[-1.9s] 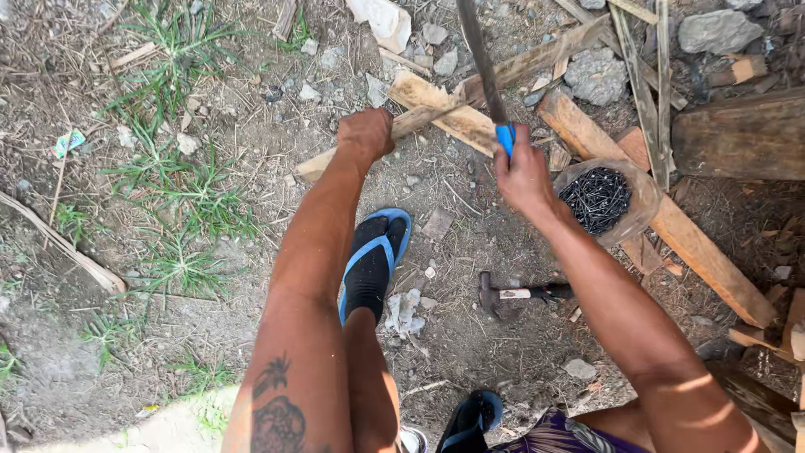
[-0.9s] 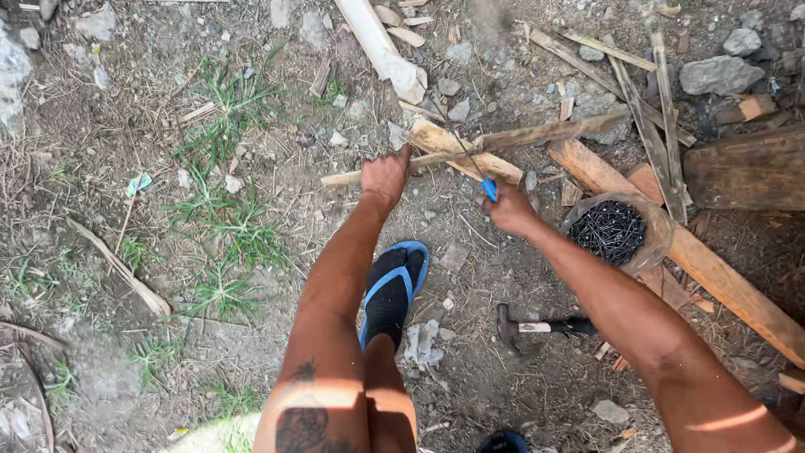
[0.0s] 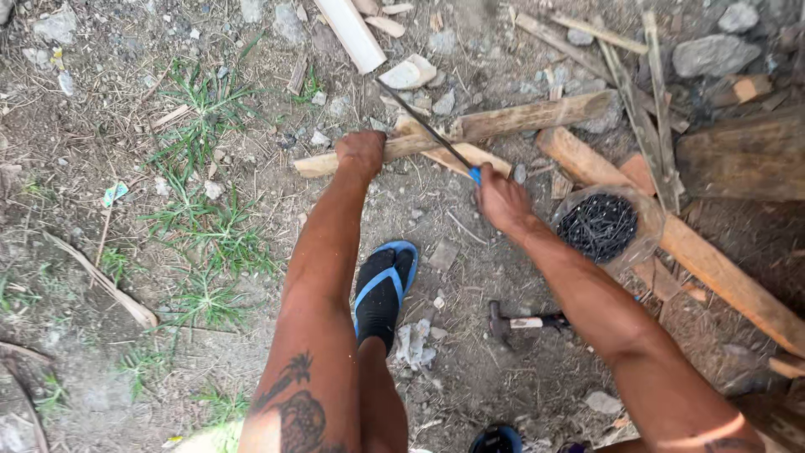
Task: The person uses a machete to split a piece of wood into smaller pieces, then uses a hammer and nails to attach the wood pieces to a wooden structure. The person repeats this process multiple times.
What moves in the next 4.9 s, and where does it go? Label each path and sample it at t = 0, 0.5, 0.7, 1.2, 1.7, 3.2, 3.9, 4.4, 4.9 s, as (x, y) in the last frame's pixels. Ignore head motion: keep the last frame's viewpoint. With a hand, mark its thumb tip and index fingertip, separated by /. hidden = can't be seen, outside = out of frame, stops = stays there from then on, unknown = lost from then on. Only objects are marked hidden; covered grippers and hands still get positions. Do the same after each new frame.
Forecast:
machete with blue handle: (431, 133) (445, 84) (438, 128) (475, 79) (479, 124) (451, 121) (461, 91) (467, 77) (471, 80)
tan split bamboo slat: (375, 150) (376, 144) (376, 140) (382, 144) (368, 129) (403, 99) (405, 101) (405, 98) (410, 95)
weathered grey-green bamboo piece: (538, 116) (545, 126) (541, 116) (543, 130) (575, 101) stops
left hand: (375, 153)/(378, 144) (380, 142)/(380, 136) (388, 136)/(384, 132) (390, 145)/(383, 134) (383, 160)/(370, 134) (426, 111)/(423, 111) (423, 109)/(416, 109) (422, 108)/(419, 107) (427, 106)/(425, 106)
right hand: (473, 181)/(481, 168) (473, 167)/(482, 137) (473, 183)/(483, 168) (492, 173)/(505, 145) (478, 188)/(483, 184) (474, 184)/(485, 175) (484, 167)/(493, 154) (484, 169)/(495, 158) (482, 163)/(489, 153)

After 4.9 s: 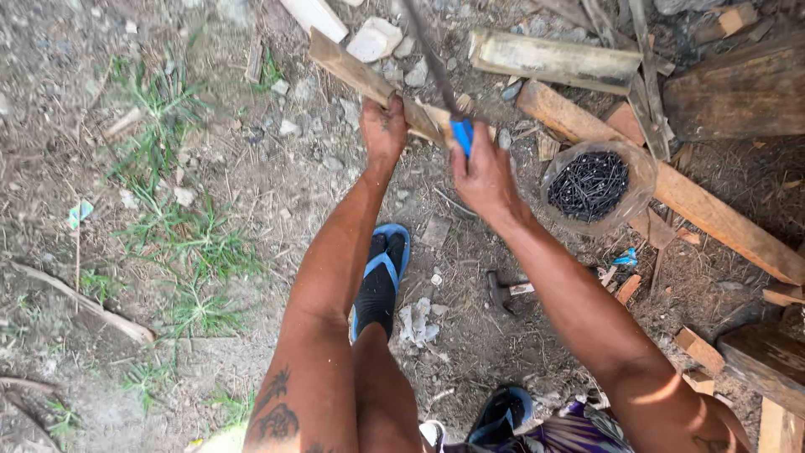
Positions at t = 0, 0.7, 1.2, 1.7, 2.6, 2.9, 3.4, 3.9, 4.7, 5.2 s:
machete with blue handle: (435, 65) (446, 137) (467, 175) stops
claw hammer: (523, 288) (523, 288) (523, 288) (523, 288) (523, 288) (530, 305) (637, 330) outside outside outside
tan split bamboo slat: (375, 87) (382, 94) (524, 180) (759, 281) outside outside outside outside outside outside
left hand: (395, 96)/(392, 96) (403, 99)/(398, 92) (530, 177)/(534, 171) (583, 226)/(578, 220) outside outside outside outside outside outside
right hand: (460, 152)/(466, 139) (458, 176)/(471, 159) (574, 241)/(610, 217) (719, 350)/(719, 343) (767, 293)/(780, 285) (552, 331)/(560, 305) (652, 354)/(657, 344) outside outside outside

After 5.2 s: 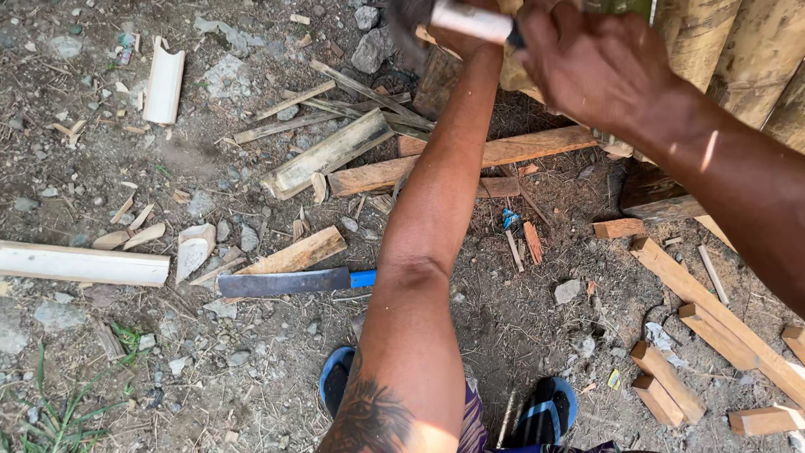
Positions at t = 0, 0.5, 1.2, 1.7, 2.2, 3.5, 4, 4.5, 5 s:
claw hammer: (478, 23) (563, 56) (547, 58) (512, 69) (503, 75) (492, 172) (475, 71) (531, 116) (589, 219)
tan split bamboo slat: (513, 69) (517, 67) (532, 65) (513, 31) (512, 29) (519, 44) (510, 32) (533, 65) (533, 65)
left hand: outside outside (525, 30)/(509, 14) (539, 32)/(497, 6) (531, 30)/outside (526, 45)/(488, 12) (535, 50)/(501, 27) (490, 127)/(482, 107) (439, 218)/(451, 214)
right hand: (520, 59)/(537, 11) (587, 93)/(601, 87) (579, 99)/(597, 80) (555, 108)/(572, 76) (550, 118)/(566, 86) (556, 95)/(563, 113) (528, 93)/(567, 75) (576, 148)/(597, 137) (613, 251)/(625, 248)

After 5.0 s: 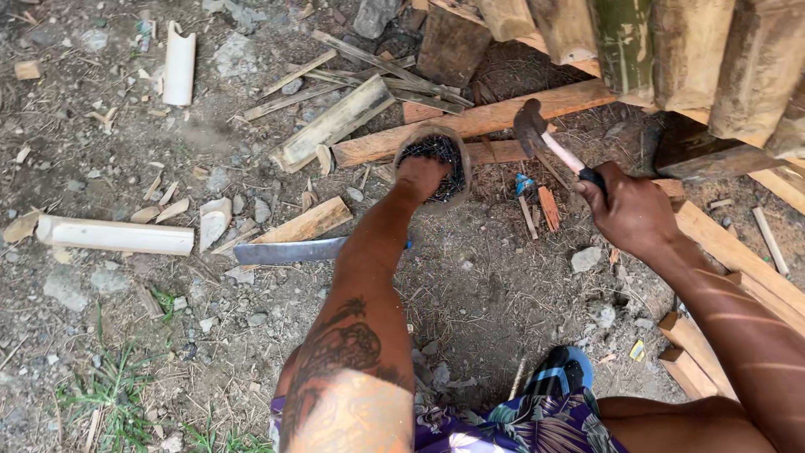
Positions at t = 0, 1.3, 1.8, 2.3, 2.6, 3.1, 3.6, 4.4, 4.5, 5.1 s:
claw hammer: (565, 155) (546, 118) (516, 119) (528, 86) (520, 86) (551, 147) (515, 116) (543, 70) (536, 79) (478, 250)
left hand: (432, 173)/(446, 170) (497, 41)/(489, 19) (497, 34)/(485, 6) (478, 22)/(482, 8) (463, 37)/outside (473, 3)/outside outside (471, 6)/outside (470, 5)/outside (390, 45)/(392, 43)
right hand: (583, 182)/(599, 181) (581, 132)/(599, 125) (545, 118)/(571, 111) (554, 117)/(581, 114) (551, 114)/(574, 107) (551, 138)/(581, 124) (544, 124)/(567, 112) (568, 117)/(584, 124) (561, 101)/(585, 103) (498, 253)/(510, 240)

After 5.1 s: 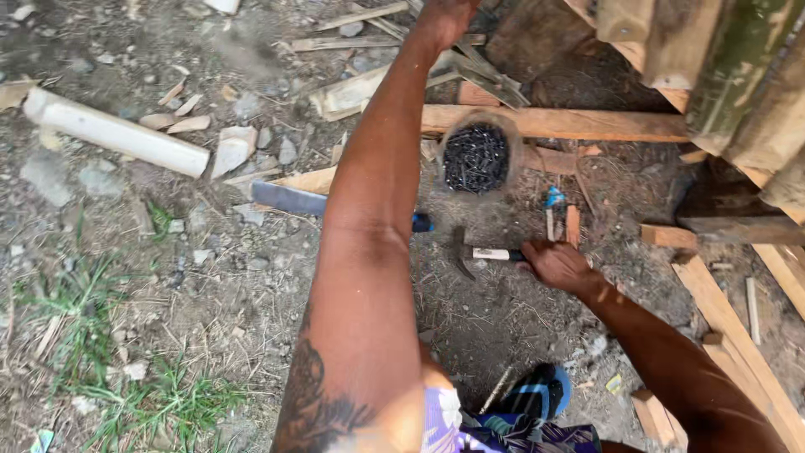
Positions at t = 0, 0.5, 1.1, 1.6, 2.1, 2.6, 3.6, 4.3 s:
machete with blue handle: (317, 205) (317, 205) (317, 205) (317, 205) (317, 205) (360, 232) (634, 125) (523, 91)
claw hammer: (493, 254) (461, 231) stops
short pale bamboo piece: (223, 5) outside outside (252, 30) (338, 47) outside hidden (427, 34)
left hand: (471, 13)/(472, 11) (311, 91)/(303, 85) (273, 133)/(258, 110) (275, 135)/(263, 113) (330, 78)/(319, 52) (434, 11)/outside outside (422, 52)/(430, 28)
right hand: (518, 265)/(532, 254) (344, 133)/(341, 122) (228, 52)/(202, 4) (289, 46)/(286, 29) (370, 101)/(375, 88) (418, 256)/(409, 226) (561, 219)/(576, 218) (507, 191)/(522, 176)

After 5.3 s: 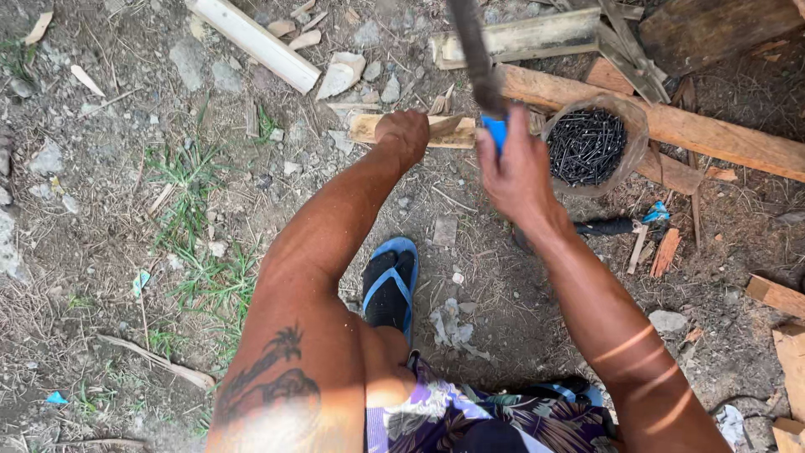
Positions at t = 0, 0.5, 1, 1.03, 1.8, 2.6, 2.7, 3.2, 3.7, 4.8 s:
machete with blue handle: (475, 57) (502, 47) (545, 54) (563, 55) (467, 70) (449, 124) (449, 116) (434, 121) (428, 111) (433, 87)
short pale bamboo piece: (430, 127) (432, 131) (433, 133) (433, 134) (417, 143) (412, 139) (407, 140) (411, 128) (418, 130) (421, 131)
left hand: (417, 144)/(412, 133) (416, 148)/(412, 138) (418, 154)/(412, 140) (418, 153)/(412, 141) (415, 167)/(404, 149) (409, 163)/(405, 154) (409, 152)/(407, 147) (403, 124)/(399, 123) (411, 119)/(393, 119) (412, 121)/(393, 120)
right hand: (484, 146)/(495, 138) (487, 138)/(503, 123) (503, 140)/(518, 126) (492, 147)/(506, 133) (483, 160)/(492, 152) (474, 185)/(483, 176) (475, 184)/(483, 174) (461, 184)/(470, 175) (456, 172)/(465, 166) (467, 159)/(473, 153)

